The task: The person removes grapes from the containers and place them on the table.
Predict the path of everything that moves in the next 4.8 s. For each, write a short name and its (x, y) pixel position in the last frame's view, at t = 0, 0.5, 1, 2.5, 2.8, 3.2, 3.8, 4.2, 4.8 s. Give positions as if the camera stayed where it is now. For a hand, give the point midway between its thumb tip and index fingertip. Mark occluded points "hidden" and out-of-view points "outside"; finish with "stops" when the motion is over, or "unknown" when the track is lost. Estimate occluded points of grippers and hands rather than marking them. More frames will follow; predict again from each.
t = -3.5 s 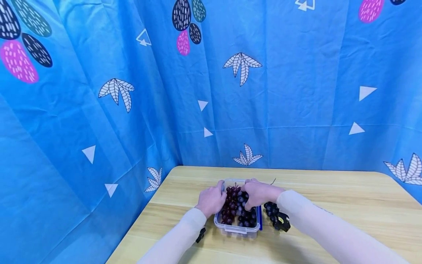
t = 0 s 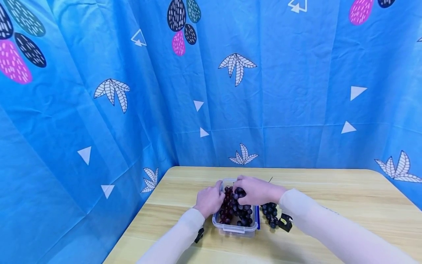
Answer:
dark purple grape bunch: (243, 208) (243, 204) (248, 193) (291, 195) (301, 200) (309, 208) (305, 207) (301, 206) (296, 205)
right hand: (233, 197) (236, 193) (242, 183) (286, 184) (295, 190) (301, 198) (294, 194) (291, 192) (287, 189)

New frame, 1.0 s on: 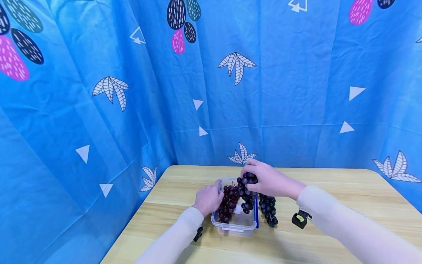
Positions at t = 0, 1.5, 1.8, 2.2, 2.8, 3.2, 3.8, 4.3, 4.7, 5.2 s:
dark purple grape bunch: (247, 192) (290, 194) (301, 199) (308, 207) (304, 207) (300, 205) (295, 204) (294, 204) stops
right hand: (242, 182) (285, 183) (295, 189) (300, 197) (293, 194) (290, 191) (286, 188) (285, 186) (283, 185) (290, 181)

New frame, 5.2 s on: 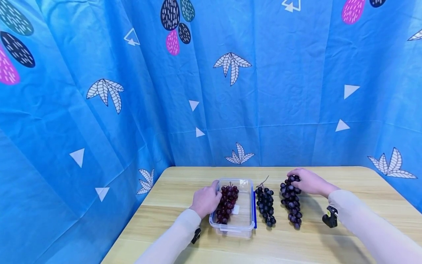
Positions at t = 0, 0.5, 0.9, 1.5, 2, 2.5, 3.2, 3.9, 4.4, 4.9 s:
right hand: (287, 180) (286, 181) (282, 183) (287, 182) (284, 183) (282, 189) (283, 186) (287, 183) (287, 186) (285, 188)

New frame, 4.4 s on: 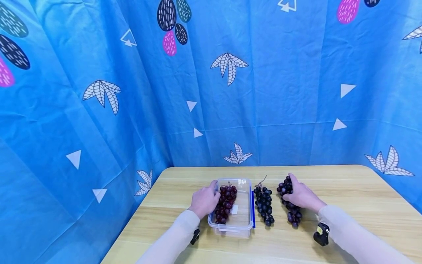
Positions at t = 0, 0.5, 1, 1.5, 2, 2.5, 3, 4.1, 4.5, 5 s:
right hand: (285, 185) (283, 187) (283, 186) (283, 193) (282, 193) (283, 191) (281, 190) (245, 185) (233, 186) (227, 188)

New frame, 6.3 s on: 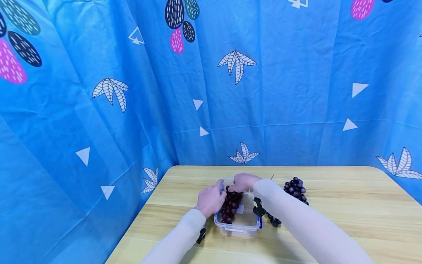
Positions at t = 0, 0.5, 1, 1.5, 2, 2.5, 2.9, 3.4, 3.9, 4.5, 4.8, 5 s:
red grape bunch: (231, 205) (230, 205) (230, 204) (231, 205) (231, 205) (231, 205) (232, 205) (236, 206) (238, 207) stops
right hand: (230, 191) (229, 192) (227, 192) (227, 190) (226, 192) (225, 192) (223, 192) (226, 197) (228, 200) (229, 196) (230, 195) (231, 193)

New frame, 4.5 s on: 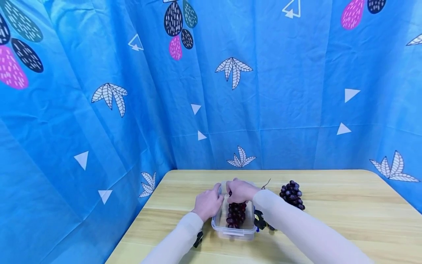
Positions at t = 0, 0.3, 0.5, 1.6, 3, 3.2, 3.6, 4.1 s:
red grape bunch: (237, 209) (237, 208) (237, 207) (244, 199) (275, 187) (284, 186) (304, 190) (322, 200)
right hand: (227, 199) (227, 197) (228, 196) (235, 185) (266, 170) (274, 170) (294, 174) (311, 182)

